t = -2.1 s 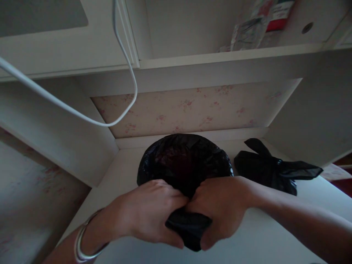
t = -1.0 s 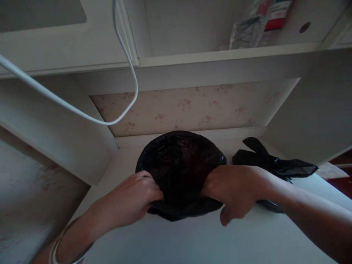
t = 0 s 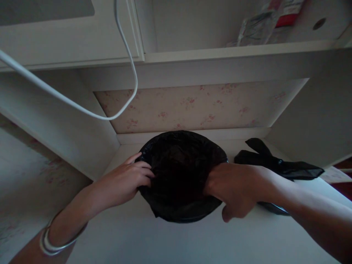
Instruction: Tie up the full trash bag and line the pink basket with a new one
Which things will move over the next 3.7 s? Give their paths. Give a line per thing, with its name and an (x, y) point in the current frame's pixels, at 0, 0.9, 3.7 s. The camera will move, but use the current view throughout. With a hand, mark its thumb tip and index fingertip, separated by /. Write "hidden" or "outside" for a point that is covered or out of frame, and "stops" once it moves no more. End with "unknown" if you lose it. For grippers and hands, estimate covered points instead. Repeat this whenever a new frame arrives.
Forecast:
right hand: (229, 223)/(215, 203) (234, 239)/(197, 206) (211, 200)/(202, 199)

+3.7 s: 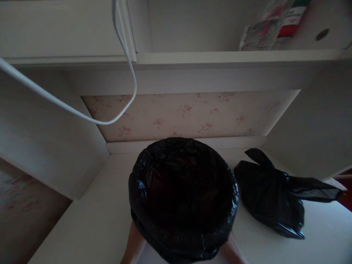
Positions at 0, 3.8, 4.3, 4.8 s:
right hand: (212, 222)/(201, 220) (227, 222)/(230, 198) (242, 200)/(238, 176) (236, 177)/(232, 180)

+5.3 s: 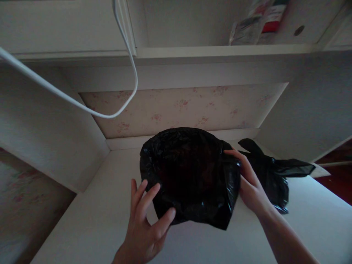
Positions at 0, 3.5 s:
empty black trash bag: (190, 177) (117, 191)
left hand: (159, 209)/(174, 212) (126, 204)/(127, 199)
right hand: (228, 167)/(223, 152) (164, 258)/(159, 256)

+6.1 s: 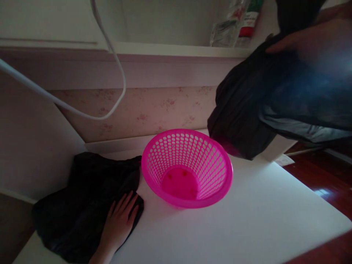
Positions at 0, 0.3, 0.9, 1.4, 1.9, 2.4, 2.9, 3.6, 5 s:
full black trash bag: hidden (206, 114) (188, 169) (184, 173) (184, 170) (183, 173) (185, 167) (189, 161) (189, 176)
left hand: (134, 209)/(137, 196) (135, 208)/(137, 196) (133, 201)/(137, 197) (182, 170)/(179, 165) (166, 167)/(164, 175) (172, 164)/(175, 160) (154, 171)/(154, 143) (112, 151)/(116, 146) (138, 212)/(143, 209)

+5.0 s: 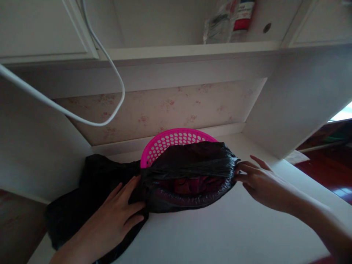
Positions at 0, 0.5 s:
left hand: (139, 213)/(143, 210) (141, 169)/(140, 170)
right hand: (246, 176)/(229, 180) (236, 157)/(231, 156)

